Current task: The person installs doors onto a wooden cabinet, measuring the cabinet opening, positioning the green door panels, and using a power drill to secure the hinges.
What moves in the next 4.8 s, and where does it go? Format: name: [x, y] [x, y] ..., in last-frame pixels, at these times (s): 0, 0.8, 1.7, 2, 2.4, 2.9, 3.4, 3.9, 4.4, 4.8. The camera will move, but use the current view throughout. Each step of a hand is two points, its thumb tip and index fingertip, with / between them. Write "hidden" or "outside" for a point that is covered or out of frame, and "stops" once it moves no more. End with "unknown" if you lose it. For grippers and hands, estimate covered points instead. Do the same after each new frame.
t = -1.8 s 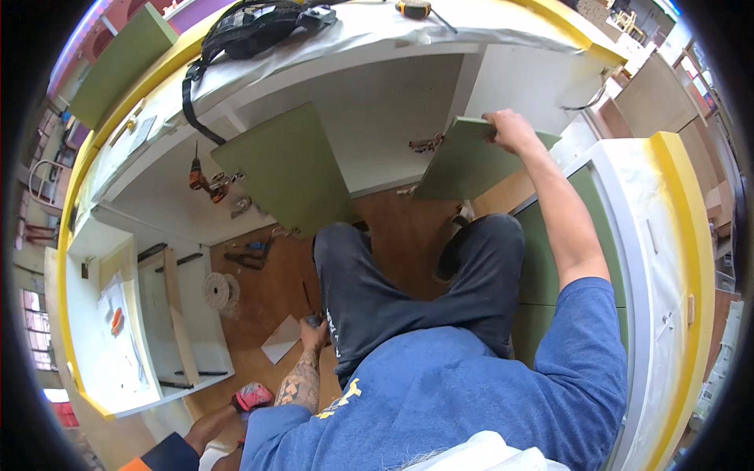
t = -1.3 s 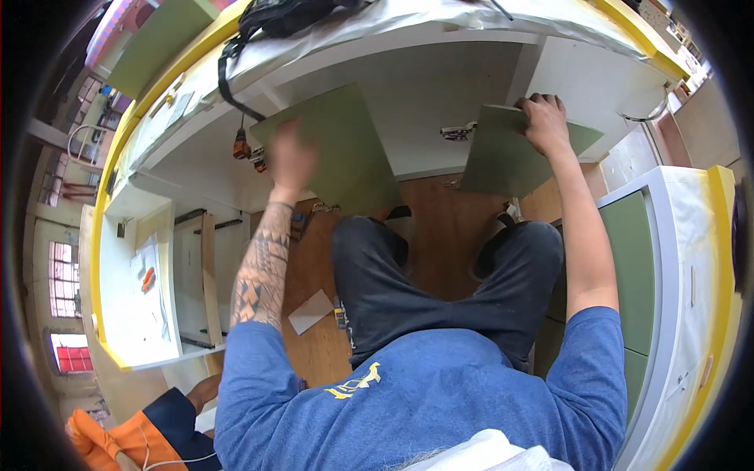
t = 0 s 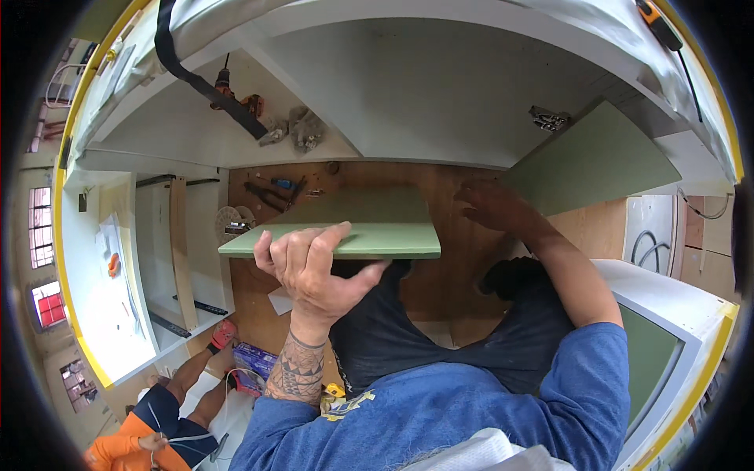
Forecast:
green door panel with hinges: [336, 230] [379, 136] [359, 138] [368, 142] [352, 168] [338, 143] [368, 137] [354, 136] [367, 132] [344, 146]
green door panel with hinges: [589, 162] [589, 162] [589, 162] [580, 182] [581, 184] [616, 204] [630, 194] [611, 182] [608, 170] [598, 176]
left hand: [388, 253]/[345, 229] [370, 79]/[338, 38] [360, 71]/[308, 38] [358, 98]/[313, 59] [301, 162]/[276, 134] [249, 143]/[217, 122] [294, 124]/[273, 82] [318, 124]/[307, 86] [359, 105]/[342, 53] [288, 147]/[252, 109]

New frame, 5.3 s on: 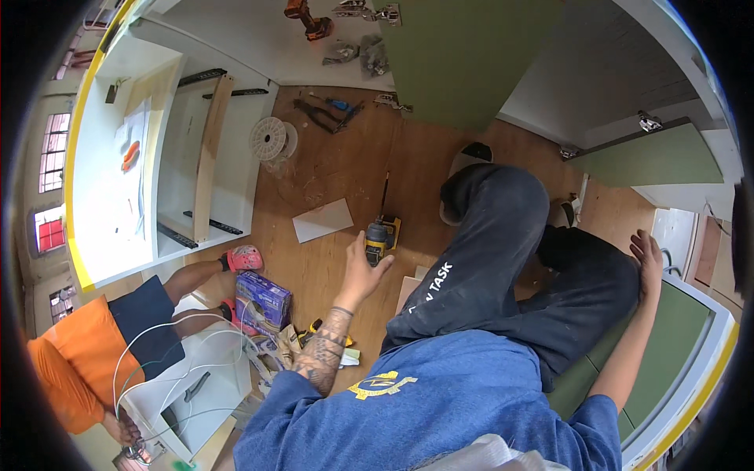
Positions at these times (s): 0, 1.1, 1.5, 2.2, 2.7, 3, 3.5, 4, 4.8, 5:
yellow cordless drill: [382, 235] hidden hidden hidden [340, 181] [349, 195] [331, 168] [340, 172] [355, 179] [358, 188]
green cabinet door: [624, 433] [624, 433] [624, 433] [624, 433] [579, 411] [577, 416] [577, 449] [587, 465] [606, 435] [606, 435]
left hand: [388, 255]/[362, 229] [373, 198]/[360, 184] [350, 212]/[338, 203] [362, 194]/[356, 186] [343, 179]/[331, 168] [352, 190]/[339, 181] [349, 182]/[339, 181] [354, 179]/[349, 172] [370, 183]/[354, 169] [362, 184]/[348, 173]
right hand: [642, 233]/[635, 233] [455, 381]/[467, 383] [463, 383]/[474, 381] [460, 375]/[468, 374] [620, 405]/[633, 427] [615, 425]/[621, 450] [558, 468]/[554, 464] [571, 453]/[572, 453] [675, 418]/[684, 421] [687, 394]/[688, 394]

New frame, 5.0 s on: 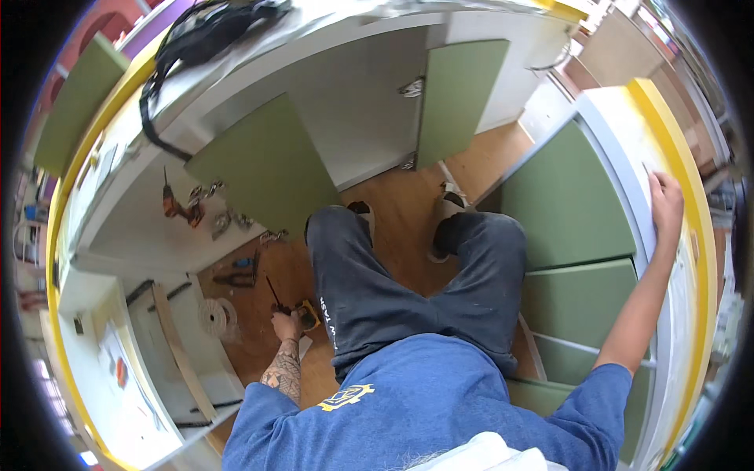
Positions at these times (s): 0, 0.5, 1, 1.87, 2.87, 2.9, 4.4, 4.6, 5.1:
green door panel with hinges: [457, 97] [457, 97] [452, 90] [481, 111] [473, 104] [475, 104] [469, 99] stops
thin white spacer strip: [647, 171] [467, 136] [407, 133] [394, 147] hidden hidden hidden hidden hidden
left hand: [295, 309]/[281, 309] [316, 193]/[302, 172] [400, 132]/[400, 123] [393, 145]/[390, 143] [406, 157]/[401, 153] [408, 157]/[402, 153] [379, 173]/[377, 165] [379, 174]/[376, 166] [412, 174]/[411, 167]
right hand: [653, 173]/[656, 173] [485, 131]/[481, 124] [442, 68]/[439, 45] [491, 107]/[482, 91] [480, 107]/[473, 91] [481, 107]/[474, 91] [436, 119]/[436, 98] [560, 202]/[562, 188] [661, 238]/[660, 232]

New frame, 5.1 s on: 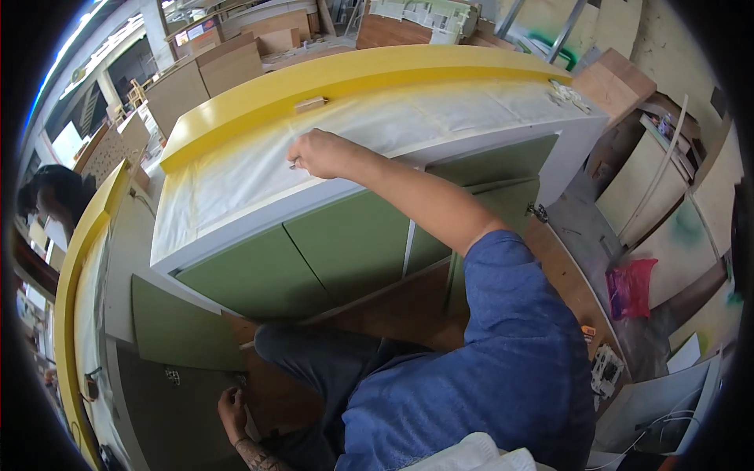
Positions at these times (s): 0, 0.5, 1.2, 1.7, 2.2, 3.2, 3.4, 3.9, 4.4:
small metal screws: [301, 157] [301, 157] [301, 157] [301, 157] hidden hidden [222, 191] [233, 177] [222, 169]
left hand: [240, 391]/[235, 388] [236, 389]/[233, 385] [404, 165]/[381, 133] [419, 160]/[386, 128] [295, 173]/[297, 175] [193, 212]/[193, 208] [203, 194]/[191, 180] [204, 203]/[204, 201] [214, 168]/[209, 174]
right hand: [298, 162]/[294, 160] [333, 116]/[329, 112] [536, 105]/[544, 93] [550, 107]/[551, 105] [549, 95]/[552, 88] [236, 162]/[228, 161] [217, 182]/[211, 183] [228, 185]/[218, 170] [216, 169]/[214, 166]

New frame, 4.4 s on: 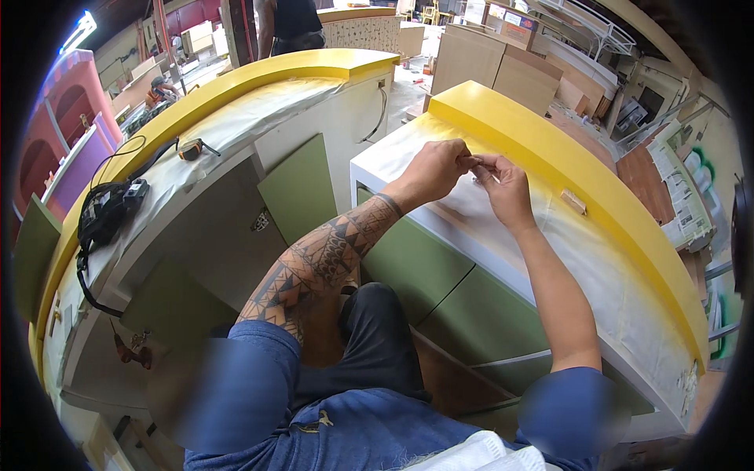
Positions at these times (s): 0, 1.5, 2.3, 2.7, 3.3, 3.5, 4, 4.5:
small metal screws: [474, 167] [448, 167] [460, 164] [455, 167] [456, 168] [455, 170] [451, 170] [444, 171]
left hand: [471, 161]/[462, 159] [282, 278]/[283, 280] [286, 280]/[287, 280] [287, 281]/[288, 282] [285, 281]/[286, 281] [285, 281]/[286, 281] [304, 292]/[303, 286] [421, 178]/[420, 165]
right hand: [472, 163]/[471, 157] [451, 155]/[452, 154] [461, 155]/[463, 153] [461, 152]/[456, 149] [462, 156]/[461, 154] [460, 163]/[456, 160] [458, 164]/[455, 158] [450, 158]/[452, 157]

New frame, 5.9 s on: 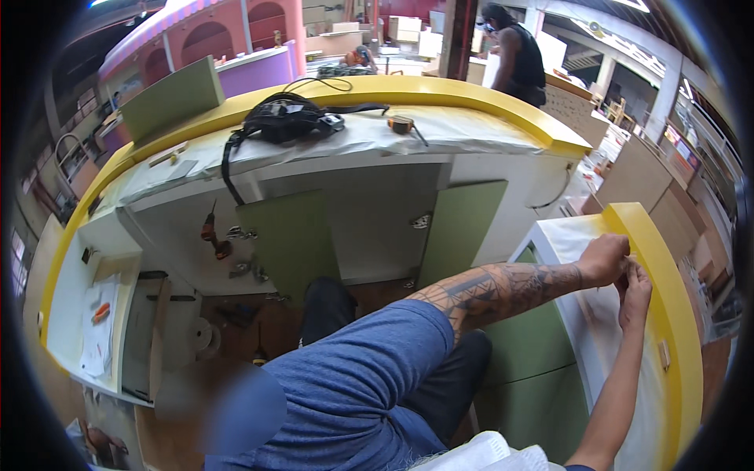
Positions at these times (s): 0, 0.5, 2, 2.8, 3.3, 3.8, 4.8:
yellow cordless drill: [260, 356] [260, 356] [260, 356] [260, 356] [260, 356] [260, 356] [219, 311]
small metal screws: [626, 266] [624, 259] [596, 274] [591, 270] stops
left hand: [623, 252]/[623, 253] [614, 256]/[615, 253] [390, 276]/[391, 274] [384, 283]/[387, 279] [263, 298]/[262, 293] [272, 398]/[261, 379] [220, 306]/[224, 291]
right hand: [633, 258]/[625, 254] [623, 255]/[620, 255] [620, 276]/[622, 271] [624, 279]/[629, 270] [638, 270]/[639, 271] [554, 234]/[554, 229] [374, 268]/[370, 269]

